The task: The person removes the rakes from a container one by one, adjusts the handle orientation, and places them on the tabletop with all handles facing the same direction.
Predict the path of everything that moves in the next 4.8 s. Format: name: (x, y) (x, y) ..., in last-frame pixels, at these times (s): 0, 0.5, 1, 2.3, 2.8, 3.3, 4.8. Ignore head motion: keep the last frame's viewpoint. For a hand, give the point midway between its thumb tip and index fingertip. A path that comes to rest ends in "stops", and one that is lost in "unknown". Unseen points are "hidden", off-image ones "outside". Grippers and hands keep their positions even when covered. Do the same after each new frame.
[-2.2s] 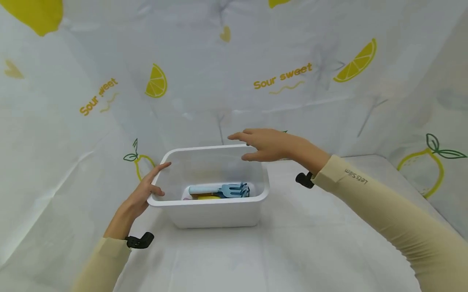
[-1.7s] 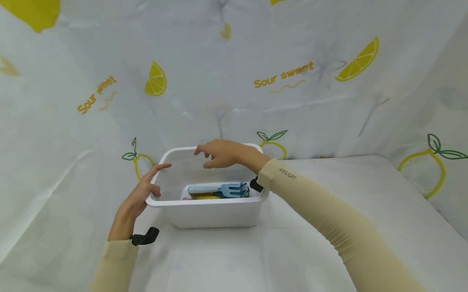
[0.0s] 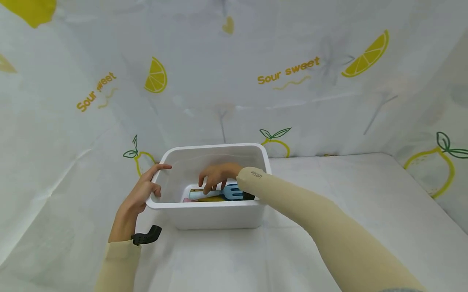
white plastic bin: (209, 187) (209, 197) stops
light blue hand rake: (219, 193) (218, 202) (218, 202) (214, 197) (211, 187) (214, 173) (307, 162)
left hand: (168, 182) (164, 193) (165, 191) (166, 174) stops
right hand: (206, 191) (208, 206) (210, 208) (205, 202) (200, 191) (204, 176) (296, 163)

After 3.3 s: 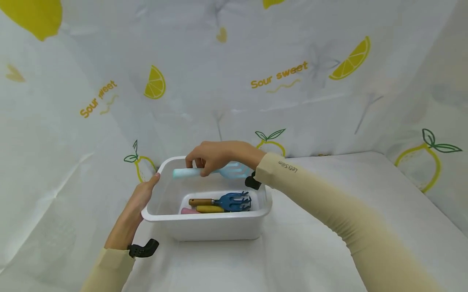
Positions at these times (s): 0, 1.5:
light blue hand rake: (211, 171) (299, 160)
right hand: (201, 174) (289, 161)

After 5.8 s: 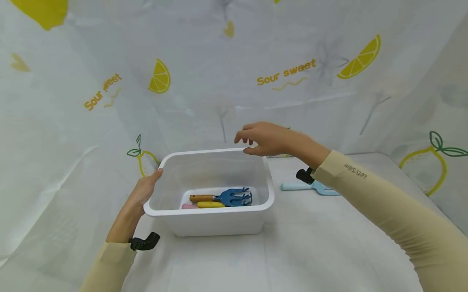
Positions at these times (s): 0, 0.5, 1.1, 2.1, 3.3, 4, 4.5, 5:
right hand: (246, 150) (213, 159) (199, 170) (201, 182) (205, 196) (210, 202) (210, 202) (208, 198)

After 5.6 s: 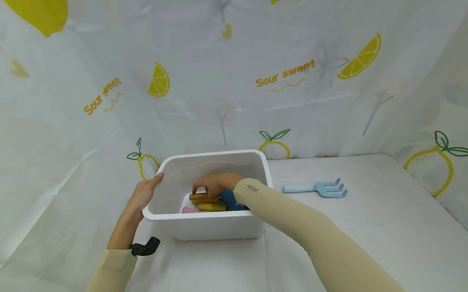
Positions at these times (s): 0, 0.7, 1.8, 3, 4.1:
blue rake with wooden handle: (220, 197) (219, 193) (227, 170) (281, 156) (326, 178)
right hand: (207, 197) (202, 195) (209, 172) (259, 155) (306, 176)

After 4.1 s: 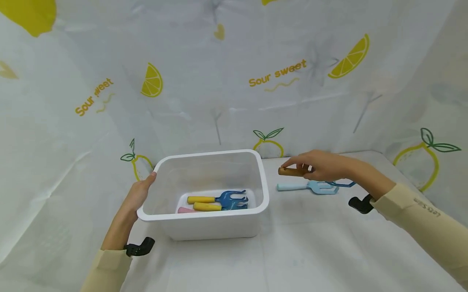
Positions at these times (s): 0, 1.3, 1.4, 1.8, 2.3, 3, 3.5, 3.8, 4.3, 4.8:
blue rake with wooden handle: (317, 175) (316, 204) stops
right hand: (299, 174) (304, 206) (303, 206) (301, 206) (300, 207) (292, 190) (270, 163) (248, 163) (214, 164) (196, 173)

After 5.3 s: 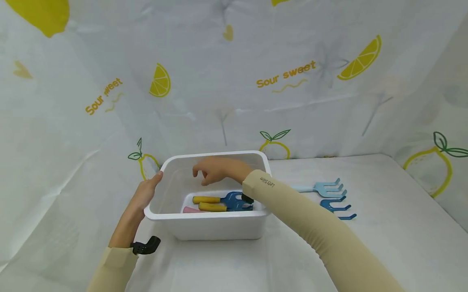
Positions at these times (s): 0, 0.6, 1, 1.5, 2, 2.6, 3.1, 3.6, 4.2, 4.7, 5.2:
blue rake with yellow handle: (222, 200) (222, 200) (222, 200) (222, 200) (222, 201) (223, 204) (219, 199) (216, 192) (215, 189) (215, 185) (214, 182)
right hand: (202, 182) (206, 191) (205, 197) (206, 200) (210, 201) (215, 206) (211, 200) (206, 193) (204, 189) (203, 185) (201, 181)

